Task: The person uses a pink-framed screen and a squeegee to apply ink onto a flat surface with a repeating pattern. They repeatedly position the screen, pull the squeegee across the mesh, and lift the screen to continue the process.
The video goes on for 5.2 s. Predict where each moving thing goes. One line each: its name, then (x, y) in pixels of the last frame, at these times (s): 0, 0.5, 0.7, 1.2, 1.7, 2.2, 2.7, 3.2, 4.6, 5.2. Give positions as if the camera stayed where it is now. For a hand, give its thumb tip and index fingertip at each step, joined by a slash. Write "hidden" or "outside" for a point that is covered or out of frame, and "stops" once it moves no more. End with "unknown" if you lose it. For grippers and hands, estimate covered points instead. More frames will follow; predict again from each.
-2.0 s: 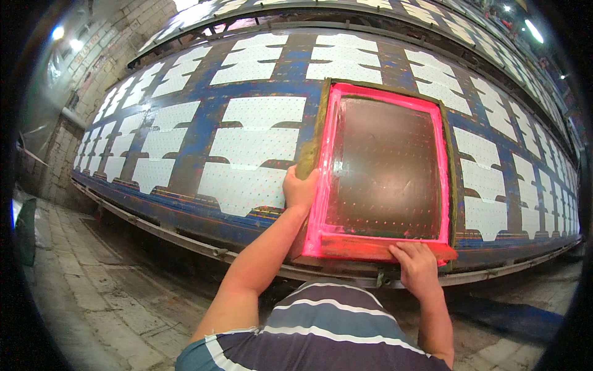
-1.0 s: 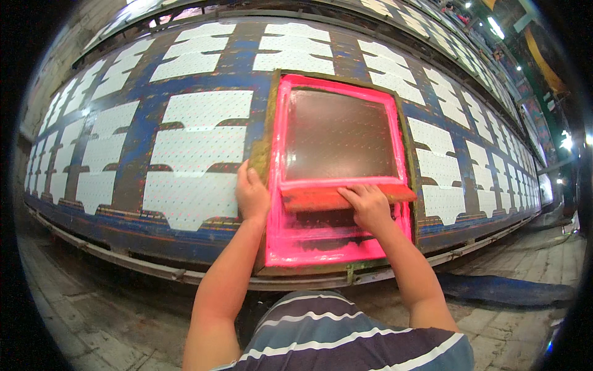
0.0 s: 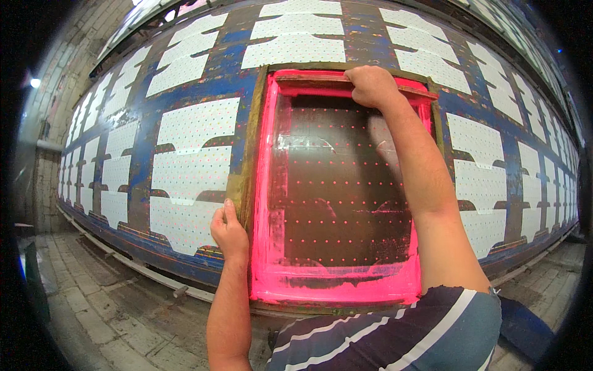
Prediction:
pink-edged wooden printing screen: (341, 181) (344, 190) (350, 195) (349, 193) (358, 200) (449, 198) (477, 198) (475, 198) (477, 197) (467, 189)
ink-stained red wooden squeegee: (357, 86) (355, 224) (353, 266) (347, 286) (343, 280) (343, 280) (343, 280) (464, 271) (477, 173) (470, 107)
left hand: (228, 200)/(237, 211) (237, 190)/(239, 197) (244, 189)/(242, 193) (253, 192)/(246, 185) (245, 181)/(239, 173) (358, 197)/(348, 188) (421, 207)/(412, 199) (422, 203)/(410, 197) (421, 207)/(406, 197) (409, 215)/(391, 208)
right hand: (359, 88)/(352, 83) (357, 237)/(352, 229) (351, 282)/(348, 276) (354, 300)/(364, 283) (427, 264)/(436, 245) (485, 252)/(491, 235) (501, 249)/(507, 234) (485, 285)/(486, 273) (483, 179)/(478, 170) (476, 111)/(469, 102)

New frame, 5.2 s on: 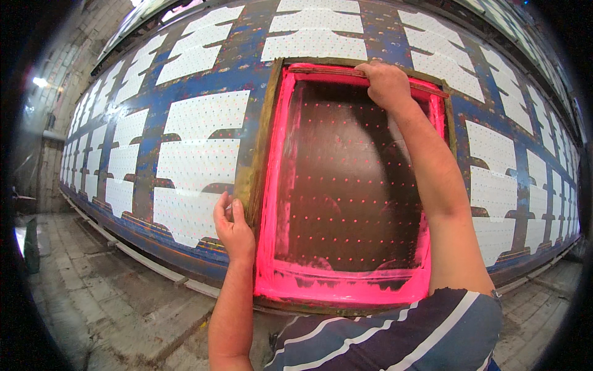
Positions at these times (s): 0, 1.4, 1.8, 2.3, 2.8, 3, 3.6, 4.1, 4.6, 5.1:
pink-edged wooden printing screen: (352, 181) (360, 192) (353, 182) (366, 190) (374, 186) (384, 189) (482, 202) (496, 204) (479, 199) (487, 207)
ink-stained red wooden squeegee: (367, 78) (349, 311) (359, 324) (385, 323) (385, 323) (385, 323) (385, 323) (385, 323) (477, 282) (494, 281)
left hand: (236, 201)/(227, 192) (261, 180)/(242, 171) (250, 184)/(243, 180) (242, 185)/(238, 180) (241, 185)/(239, 178) (245, 183)/(243, 175) (399, 198)/(391, 189) (430, 205)/(422, 198) (432, 203)/(424, 199) (433, 198)/(421, 185)
right hand: (372, 80)/(360, 70) (334, 304)/(344, 290) (386, 305)/(392, 292) (425, 257)/(436, 238) (434, 257)/(440, 243) (447, 254)/(451, 241) (504, 245)/(506, 237) (513, 244)/(515, 236) (483, 293)/(485, 283) (486, 280)/(483, 269)

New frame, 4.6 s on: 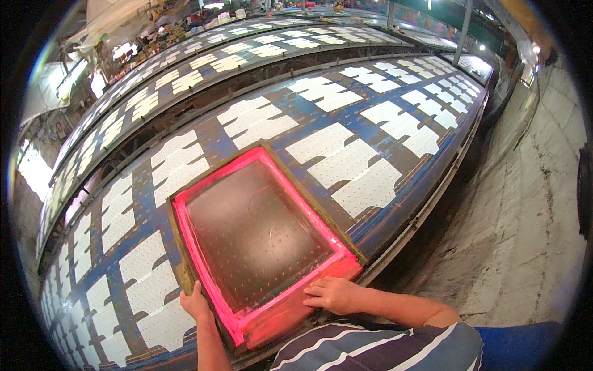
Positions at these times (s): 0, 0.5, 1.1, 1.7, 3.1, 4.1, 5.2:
pink-edged wooden printing screen: (258, 239) (258, 242) (254, 241) (251, 241) (257, 240) (261, 235) (271, 224)
ink-stained red wooden squeegee: (304, 302) (293, 295) (280, 297) (233, 202) (285, 276) (310, 297) (310, 297)
left hand: (197, 281)/(194, 282) (190, 279)/(187, 275) (193, 281)/(189, 277) (189, 291)/(189, 284) (189, 278)/(185, 277) (191, 285)/(186, 285) (192, 276)/(187, 273)
right hand: (322, 305)/(306, 299) (307, 295)/(291, 290) (295, 288)/(280, 285) (239, 203)/(231, 203) (291, 278)/(282, 275) (339, 245)/(333, 230) (341, 217)/(331, 207)

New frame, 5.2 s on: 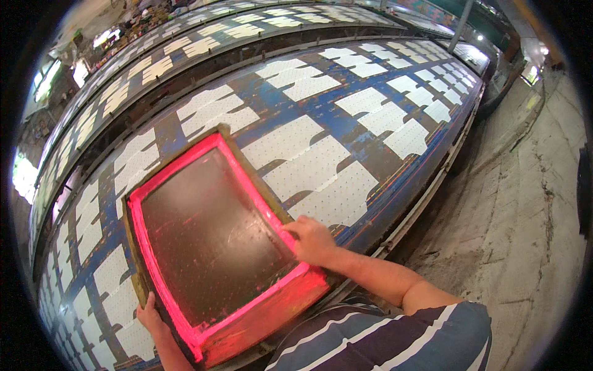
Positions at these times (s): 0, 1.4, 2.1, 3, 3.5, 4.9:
pink-edged wooden printing screen: (221, 243) (313, 186) (319, 185) (310, 181) (306, 180) (317, 185)
ink-stained red wooden squeegee: (267, 320) (371, 237) (376, 232) (291, 145) (268, 123) (373, 233)
left hand: (152, 293)/(148, 289) (262, 231)/(253, 236) (248, 226)/(240, 223) (247, 240)/(244, 234) (247, 245)/(246, 239) (256, 224)/(244, 230)
right hand: (297, 238)/(285, 227) (396, 228)/(386, 227) (387, 230)/(371, 229) (294, 147)/(285, 146) (273, 124)/(264, 123) (376, 255)/(366, 232)

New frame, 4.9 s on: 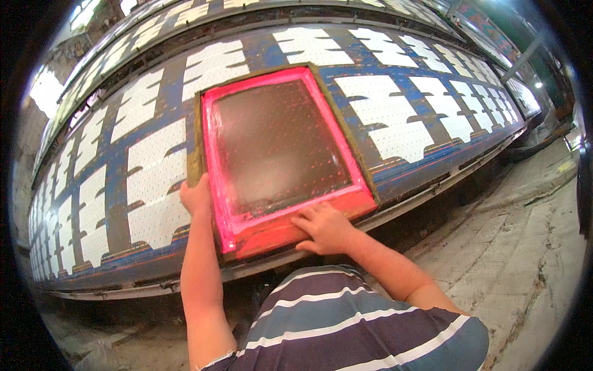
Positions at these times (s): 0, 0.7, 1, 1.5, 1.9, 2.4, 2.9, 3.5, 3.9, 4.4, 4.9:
pink-edged wooden printing screen: (280, 156) (282, 149) (281, 150) (288, 143) (336, 128) (386, 122) (395, 120) (389, 124) (391, 125) (389, 123) (386, 120)
ink-stained red wooden squeegee: (306, 224) (312, 222) (312, 222) (312, 222) (312, 222) (312, 222) (312, 222) (420, 168) (427, 172) (401, 125) (366, 75)
left hand: (206, 175)/(197, 178) (194, 181)/(191, 182) (197, 184)/(193, 184) (194, 180)/(191, 177) (246, 152)/(239, 149) (322, 142)/(313, 139) (332, 142)/(324, 140) (338, 133)/(324, 133) (333, 128)/(326, 131) (331, 134)/(323, 136) (332, 140)/(322, 142)
right hand: (299, 248)/(297, 220) (357, 181)/(357, 164) (358, 178)/(353, 161) (365, 164)/(360, 153) (403, 152)/(398, 143) (435, 146)/(432, 138) (442, 148)/(440, 139) (425, 171)/(417, 165) (431, 179)/(420, 171) (402, 131)/(393, 123) (369, 79)/(360, 75)

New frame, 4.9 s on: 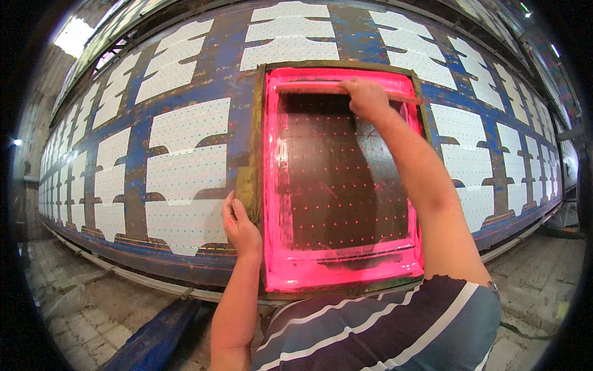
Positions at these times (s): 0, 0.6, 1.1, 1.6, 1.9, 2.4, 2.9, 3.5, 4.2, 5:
pink-edged wooden printing screen: (345, 174) (343, 176) (345, 185) (351, 184) (346, 176) (354, 182) (357, 181) (429, 179) (470, 178) (459, 176)
ink-stained red wooden squeegee: (348, 90) (351, 97) (360, 218) (357, 278) (361, 283) (365, 283) (365, 283) (365, 283) (365, 283) (461, 248)
left hand: (234, 200)/(233, 191) (236, 197)/(235, 190) (249, 184)/(240, 178) (259, 184)/(240, 177) (251, 186)/(239, 182) (244, 189)/(238, 186) (244, 193)/(238, 188) (324, 177)/(315, 170) (411, 183)/(402, 178) (415, 183)/(404, 181)
right hand: (355, 96)/(342, 87) (354, 99)/(341, 93) (365, 220)/(351, 209) (339, 290)/(349, 266) (360, 300)/(364, 281) (417, 237)/(427, 216) (427, 239)/(433, 221) (475, 219)/(477, 205) (496, 217)/(498, 205) (480, 255)/(479, 249)

